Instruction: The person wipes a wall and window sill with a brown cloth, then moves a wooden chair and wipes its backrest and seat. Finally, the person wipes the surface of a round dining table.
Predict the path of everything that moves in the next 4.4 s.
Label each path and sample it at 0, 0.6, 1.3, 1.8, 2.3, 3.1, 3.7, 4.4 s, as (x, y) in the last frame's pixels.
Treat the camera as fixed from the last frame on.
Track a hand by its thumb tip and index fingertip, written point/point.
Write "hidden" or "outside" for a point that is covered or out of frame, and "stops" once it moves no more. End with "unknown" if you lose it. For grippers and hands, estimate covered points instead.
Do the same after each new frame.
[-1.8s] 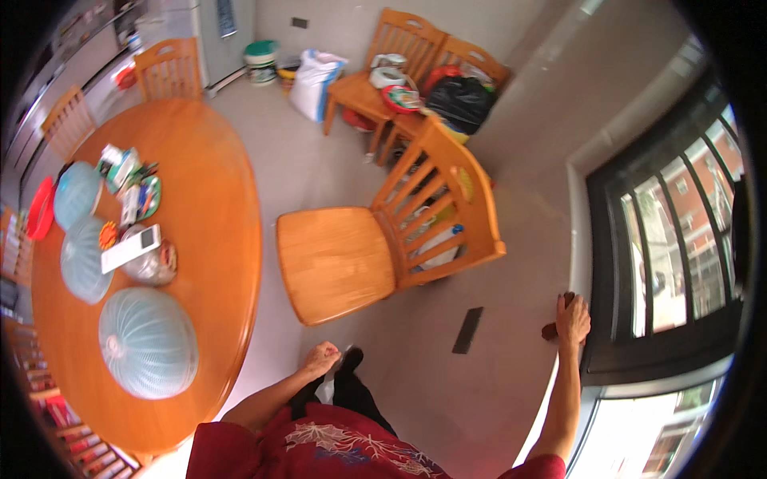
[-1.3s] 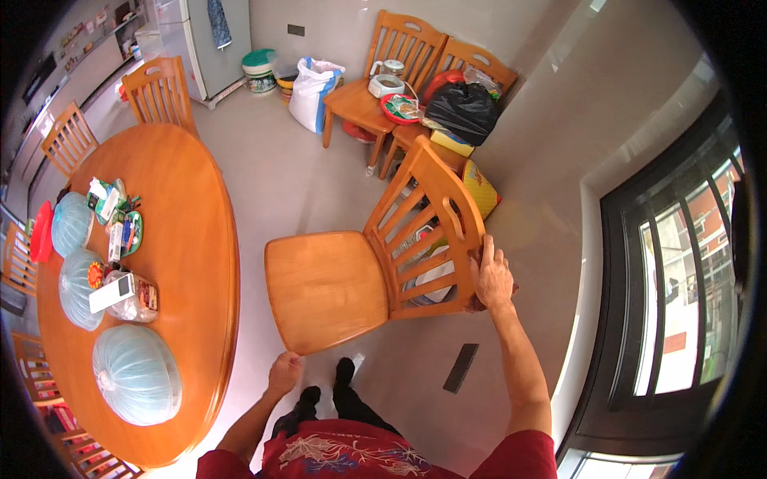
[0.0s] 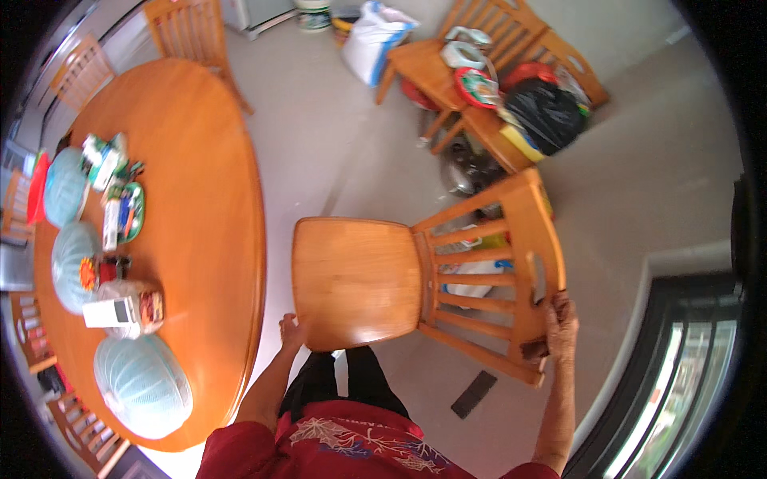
wooden slat-back chair: (410, 278) (404, 277) (399, 266) (406, 199) (370, 109) (346, 86) stops
brown cloth: (542, 341) (553, 274) (558, 276) (575, 162) (468, 17) outside (430, 30) (397, 12)
left hand: (307, 319)/(293, 315) (311, 293)/(298, 294) (291, 284)/(289, 290) (288, 233)/(289, 237) (281, 190)/(283, 193) (277, 177)/(273, 186) (310, 176)/(281, 155) (316, 177)/(283, 156)
right hand: (548, 307)/(554, 298) (546, 253)/(551, 228) (549, 256)/(555, 237) (564, 143)/(562, 137) (452, 1)/outside outside (430, 32)/(427, 27) (396, 23)/(390, 17)

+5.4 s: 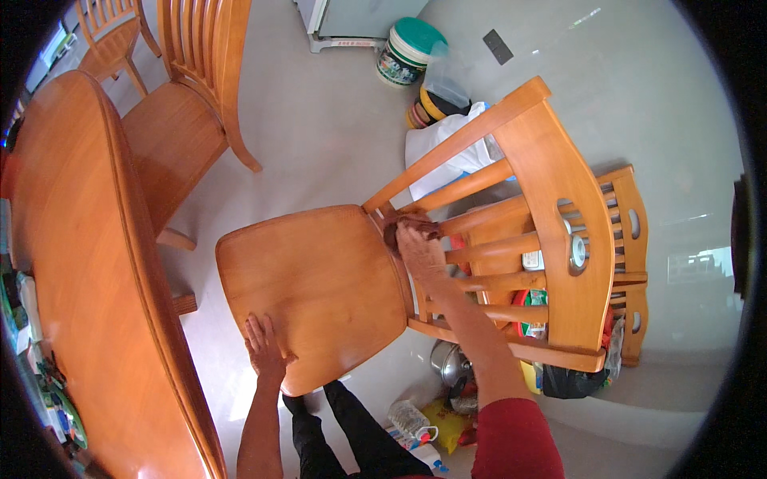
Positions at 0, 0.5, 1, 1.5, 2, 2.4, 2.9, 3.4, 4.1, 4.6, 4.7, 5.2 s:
brown cloth: (407, 229) (431, 227) (410, 264) (387, 320) (365, 244) (256, 249) (271, 350) (326, 229) (326, 350) (321, 376) (312, 383) (249, 314)
right hand: (407, 249)/(402, 230) (425, 252)/(424, 232) (410, 292)/(411, 274) (370, 331)/(392, 318) (337, 242)/(359, 237) (243, 285)/(248, 265) (277, 385)/(266, 368) (303, 242)/(314, 221) (313, 377)/(309, 360) (307, 376)/(327, 369) (297, 391)/(305, 380) (248, 349)/(241, 335)

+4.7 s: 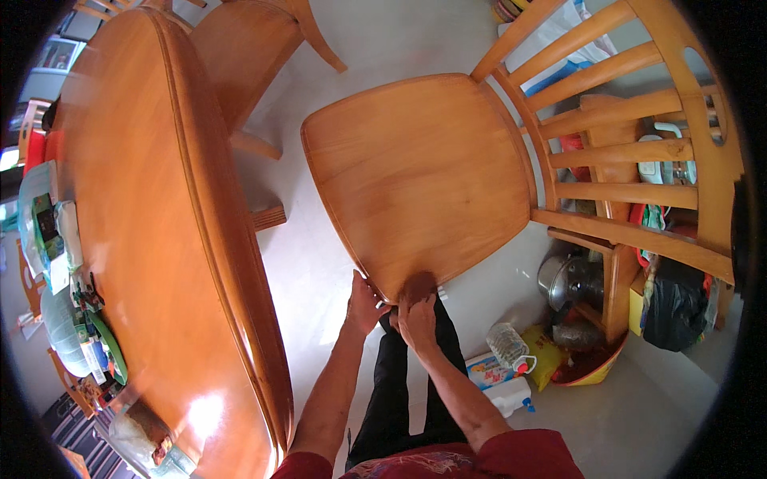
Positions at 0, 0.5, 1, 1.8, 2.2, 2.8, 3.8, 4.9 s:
brown cloth: (417, 290) (346, 204) (453, 110) (440, 257) (403, 275) (186, 322) (105, 119) (103, 207)
left hand: (354, 269)/(380, 270) (342, 277)/(374, 276) (370, 271)/(389, 272) (369, 299)/(381, 299) (395, 356)/(392, 342) (178, 362)/(157, 352) (200, 345)/(166, 334) (190, 354)/(151, 338)
right hand: (399, 299)/(410, 287) (344, 246)/(337, 230) (443, 105)/(459, 95) (425, 250)/(444, 261) (399, 264)/(397, 252) (224, 354)/(192, 340) (118, 146)/(110, 136) (123, 238)/(108, 226)

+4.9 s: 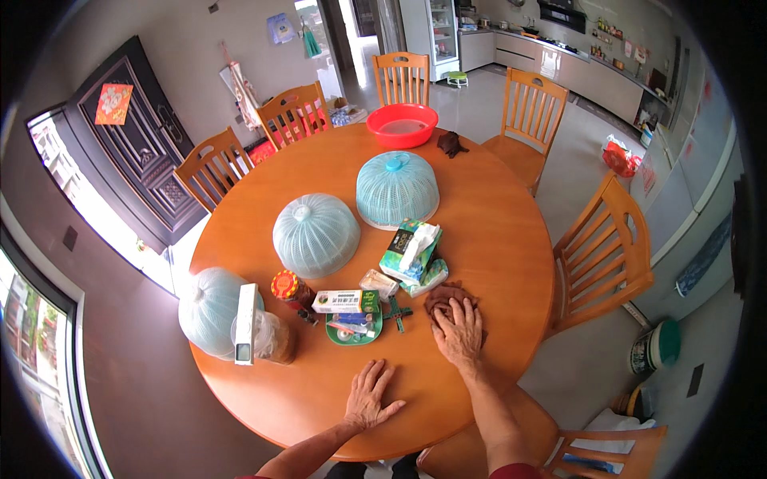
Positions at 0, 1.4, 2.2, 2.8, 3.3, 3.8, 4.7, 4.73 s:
brown cloth: (449, 304) (253, 412) (423, 419) (518, 363) (546, 323) (513, 376) (378, 464) (375, 466)
left hand: (405, 401)/(393, 368) (240, 394)/(240, 382) (397, 427)/(400, 413) (450, 407)/(452, 380) unknown
right hand: (436, 327)/(439, 311) (255, 431)/(246, 421) (430, 441)/(412, 431) (500, 371)/(525, 360) (541, 316)/(543, 315) (510, 371)/(509, 364) (381, 450)/(375, 454) (379, 452)/(375, 454)

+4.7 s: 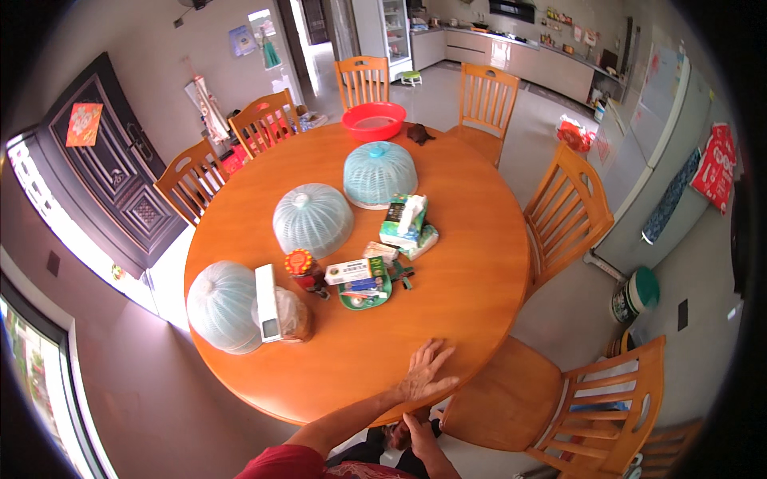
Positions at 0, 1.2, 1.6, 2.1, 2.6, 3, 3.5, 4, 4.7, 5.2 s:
brown cloth: (407, 428) (284, 398) (225, 374) (200, 314) (200, 276) (204, 247) (225, 205) (265, 166) (258, 227) (229, 274)
left hand: (452, 379)/(448, 347) (280, 436)/(270, 428) (235, 428)/(233, 424) (199, 399)/(199, 396) (172, 350)/(173, 348) (163, 312)/(164, 310) (176, 276)/(178, 273) (185, 263)/(188, 260) (185, 246)/(190, 242) (179, 251)/(183, 250)
right hand: (409, 412)/(404, 416) (283, 416)/(279, 403) (229, 389)/(223, 379) (197, 326)/(199, 318) (195, 284)/(198, 278) (198, 256)/(202, 251) (217, 209)/(226, 205) (256, 172)/(262, 169) (255, 221)/(262, 228) (231, 267)/(233, 274)

